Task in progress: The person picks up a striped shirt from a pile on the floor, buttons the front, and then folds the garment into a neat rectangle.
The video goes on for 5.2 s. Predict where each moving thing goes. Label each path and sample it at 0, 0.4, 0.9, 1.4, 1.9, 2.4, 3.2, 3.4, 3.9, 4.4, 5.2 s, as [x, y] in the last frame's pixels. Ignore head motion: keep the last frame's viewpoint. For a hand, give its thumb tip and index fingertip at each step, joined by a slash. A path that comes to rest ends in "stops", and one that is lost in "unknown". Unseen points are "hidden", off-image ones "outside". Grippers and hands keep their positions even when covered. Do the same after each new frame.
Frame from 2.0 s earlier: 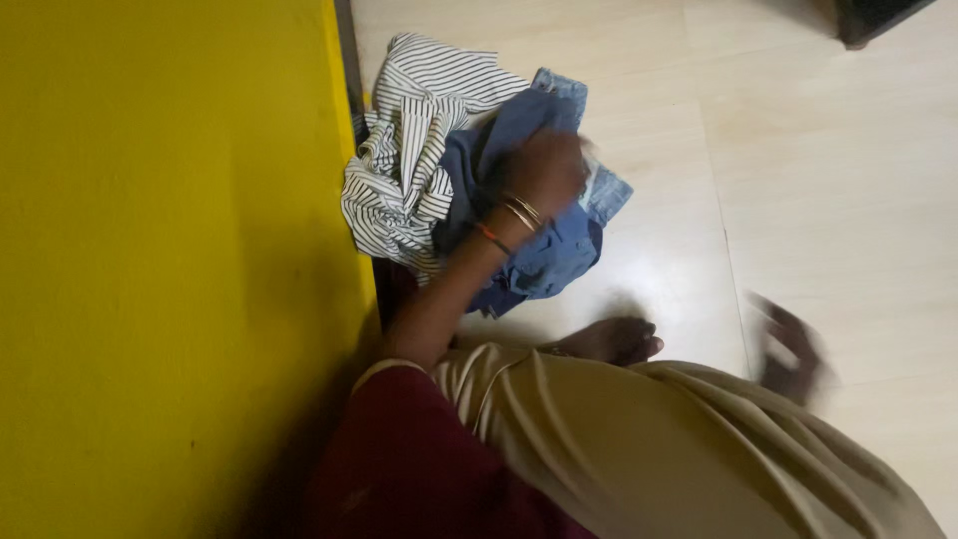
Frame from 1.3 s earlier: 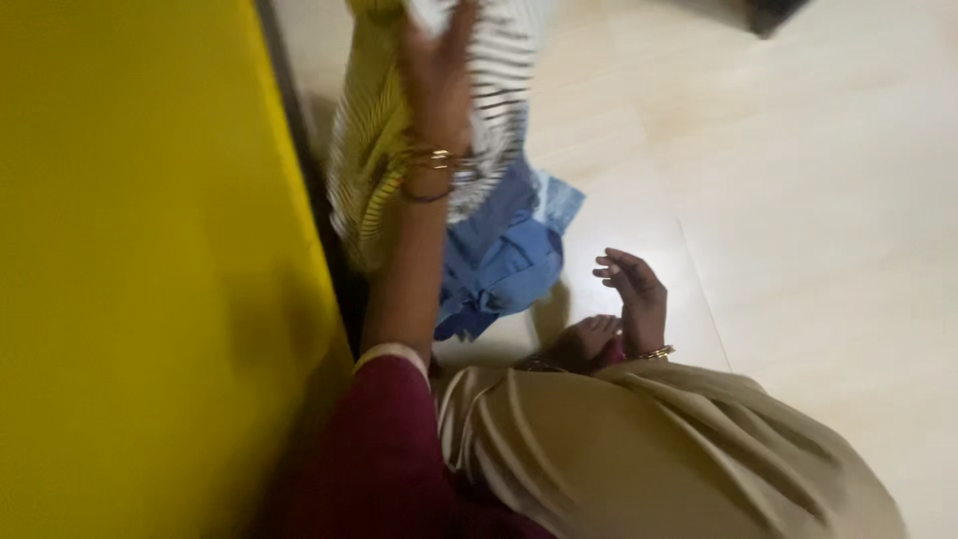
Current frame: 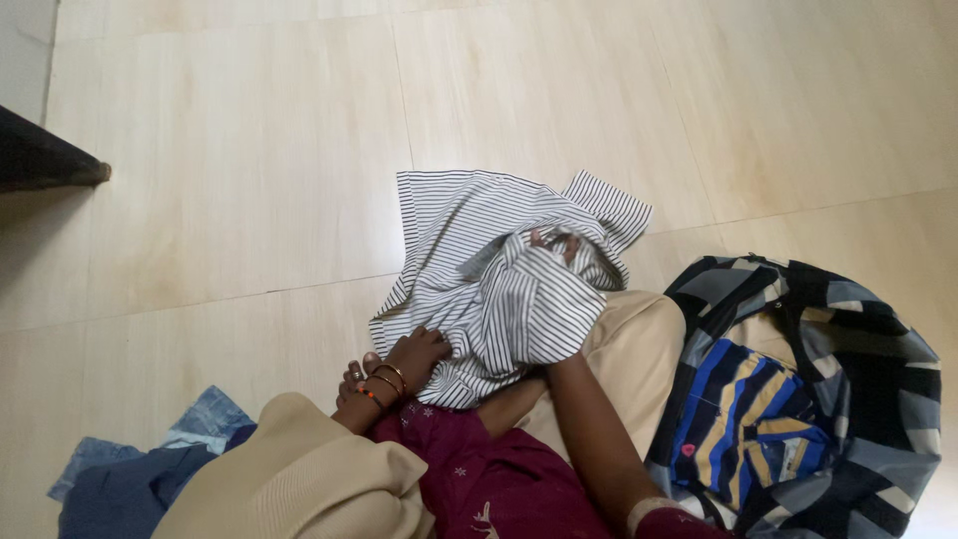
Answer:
white shirt with black stripes: [501, 277] [493, 263] [423, 232] [403, 222] [419, 198] [411, 165] [400, 210] [399, 215] [403, 222] [396, 224] [397, 238]
left hand: [426, 366]/[447, 354] [409, 336]/[422, 334] [230, 180]/[245, 161] [425, 335]/[430, 328] [426, 285]/[428, 272] [406, 256]/[407, 246] [422, 311]/[420, 299] [415, 301]/[397, 294] [389, 314]/[376, 304] [334, 305]/[311, 279] [434, 327]/[436, 303]
right hand: [520, 259]/[534, 230] [546, 247]/[563, 220] [496, 306]/[529, 276] [481, 327]/[481, 293] [566, 243]/[562, 229] [524, 223]/[518, 215] [473, 298]/[474, 295] [446, 324]/[445, 323] [459, 344]/[467, 345] [512, 293]/[502, 288] [437, 330]/[438, 316]

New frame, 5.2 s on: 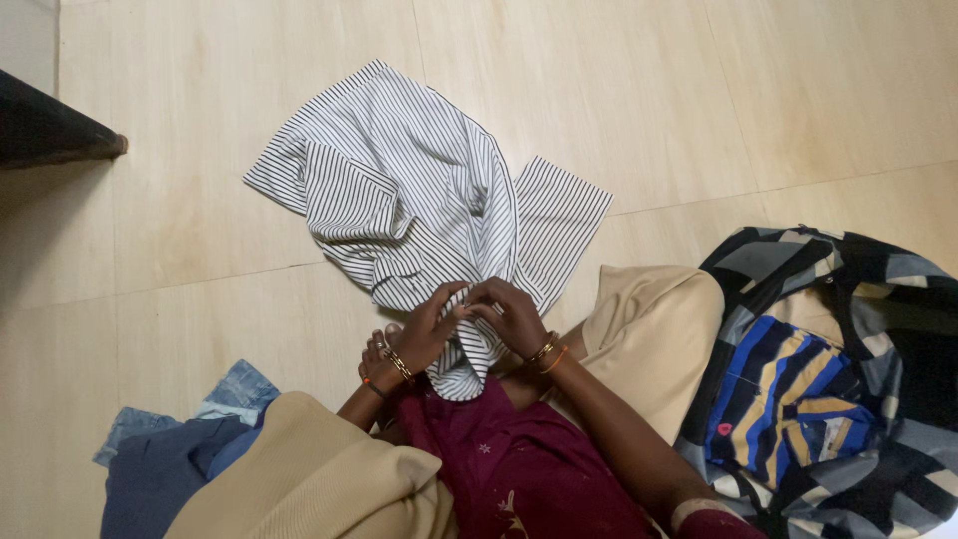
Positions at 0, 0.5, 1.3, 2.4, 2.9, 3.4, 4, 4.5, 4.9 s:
white shirt with black stripes: [427, 217] [421, 228] [469, 255] [449, 162] [515, 179] [518, 177] [511, 189] stops
left hand: [467, 308]/[467, 284] [437, 305]/[442, 284] [269, 437]/[312, 432] [277, 261]/[284, 244] [390, 274]/[400, 262] [385, 253]/[383, 243] [424, 297]/[404, 258] [411, 264]/[410, 265] [416, 283]/[405, 273]
right hand: [469, 311]/[470, 297] [503, 300]/[501, 280] [698, 199]/[699, 187] unknown

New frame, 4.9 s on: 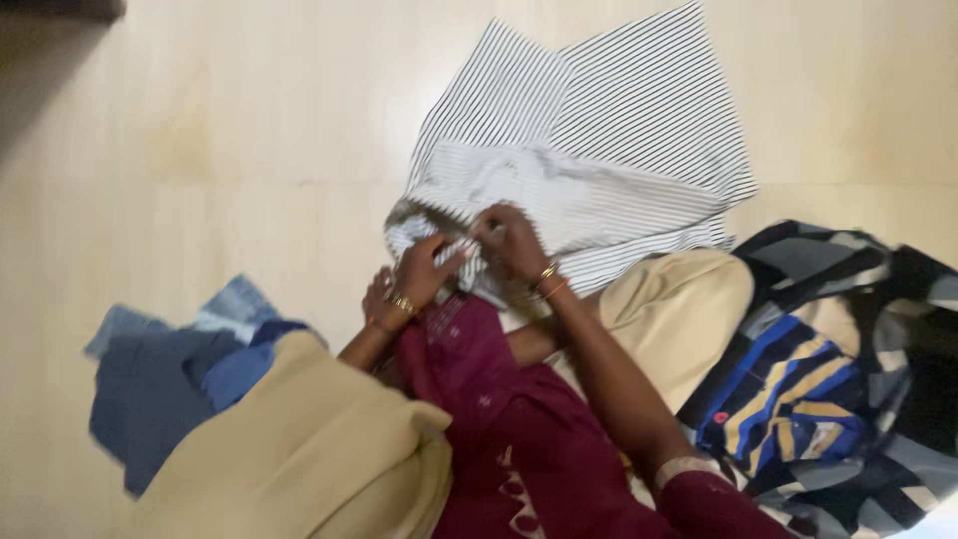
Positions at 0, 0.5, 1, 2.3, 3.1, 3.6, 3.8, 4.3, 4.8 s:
left hand: [467, 254]/[454, 239] [469, 273]/[456, 267] [464, 273]/[455, 263] [471, 249]/[467, 246] [478, 238]/[475, 234] stops
right hand: [475, 231]/[481, 226] [481, 244]/[486, 237] [468, 268]/[473, 259] [498, 242]/[502, 239] [487, 239]/[491, 234] [491, 240]/[487, 237] [486, 242]/[484, 237] stops

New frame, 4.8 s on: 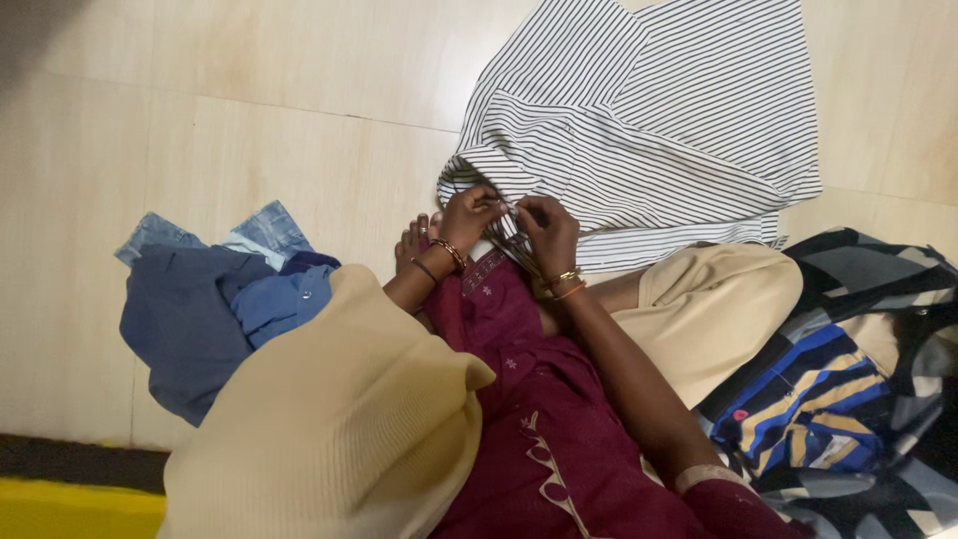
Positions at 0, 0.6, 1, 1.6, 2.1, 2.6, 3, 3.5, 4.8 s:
white shirt with black stripes: [635, 132] [642, 134] [638, 131] [635, 131] [636, 128] [634, 130] [633, 128] [638, 147] [642, 152]
left hand: [505, 207]/[502, 199] [506, 204]/[504, 195] [509, 202]/[506, 191] [508, 202]/[508, 192] [511, 205]/[505, 193] [511, 204]/[496, 196] [509, 201]/[492, 196] [506, 204]/[491, 197] [501, 220]/[477, 199]
right hand: [518, 208]/[522, 201] [521, 202]/[524, 197] [518, 202]/[521, 196] [520, 203]/[524, 199] [526, 204]/[528, 201] [528, 203]/[528, 198] [519, 207]/[522, 201] [521, 208]/[522, 202] [510, 226]/[516, 220]

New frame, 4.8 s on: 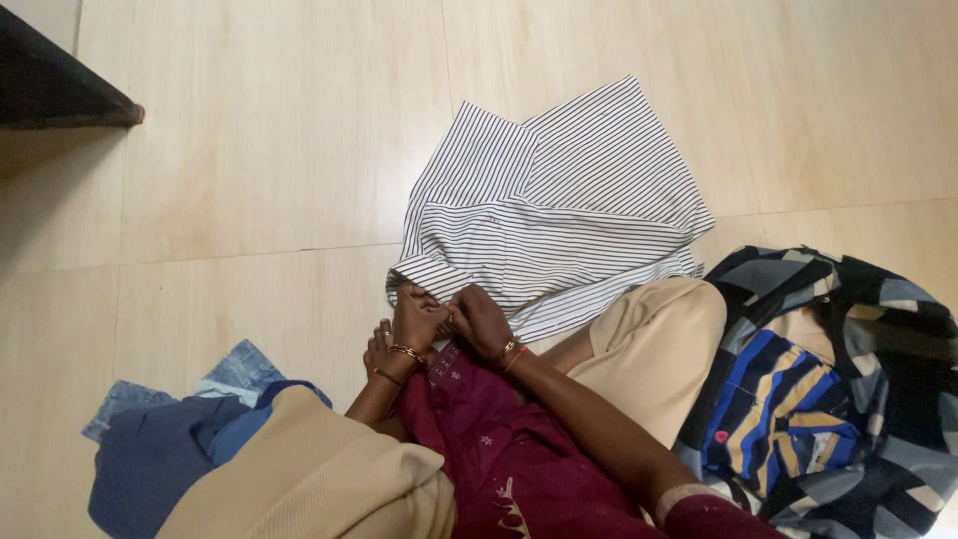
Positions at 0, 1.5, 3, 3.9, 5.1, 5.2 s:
white shirt with black stripes: [549, 222] [541, 219] [525, 216] [512, 213] [512, 227] [511, 226]
left hand: [448, 306]/[423, 292] [400, 284]/[414, 284] [383, 281]/[388, 268] [384, 279]/[390, 276] [426, 306]/[423, 302] [425, 305]/[420, 303]
right hand: [453, 310]/[457, 303] [454, 316]/[453, 279] [451, 295]/[444, 286] [424, 300]/[426, 282] [439, 304]/[438, 290] [438, 308]/[435, 294]

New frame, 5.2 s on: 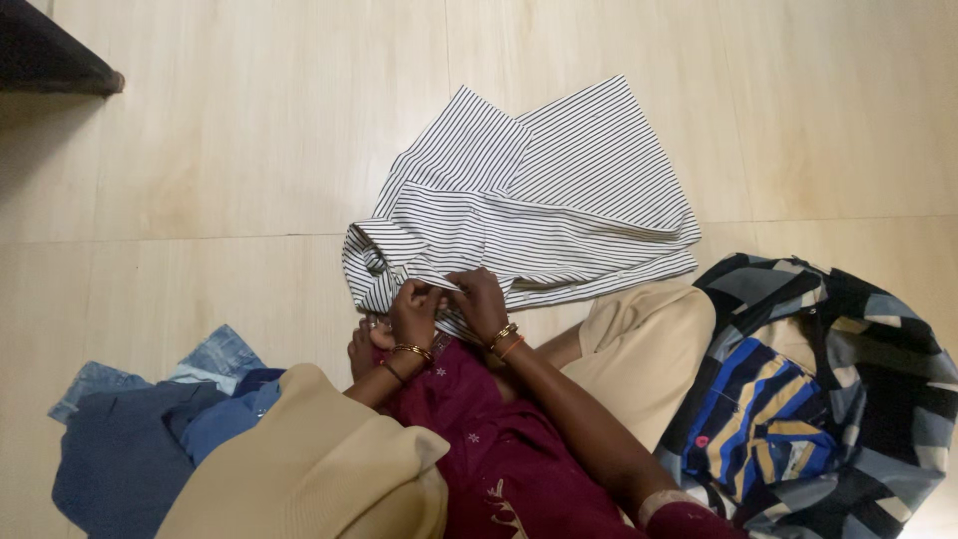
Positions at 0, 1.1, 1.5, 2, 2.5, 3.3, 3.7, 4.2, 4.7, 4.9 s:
white shirt with black stripes: [527, 213] [533, 214] [534, 213] [535, 213] [539, 211] [543, 210] [543, 209] [546, 211] [555, 209] [555, 204]
left hand: [439, 290]/[434, 288] [454, 297]/[448, 293] [450, 294]/[449, 291] [450, 294]/[448, 294] [451, 292]/[436, 300] [449, 290]/[435, 290] [448, 290]/[434, 290] [441, 290]/[444, 297] [418, 282]/[413, 273] [400, 264]/[401, 250]
right hand: [453, 292]/[450, 279] [463, 292]/[467, 290] [458, 293]/[460, 289] [458, 294]/[463, 287] [455, 294]/[461, 290] [458, 291]/[455, 283] [457, 289]/[457, 284] [460, 287]/[463, 277] [453, 287]/[460, 262] [486, 274]/[482, 257]

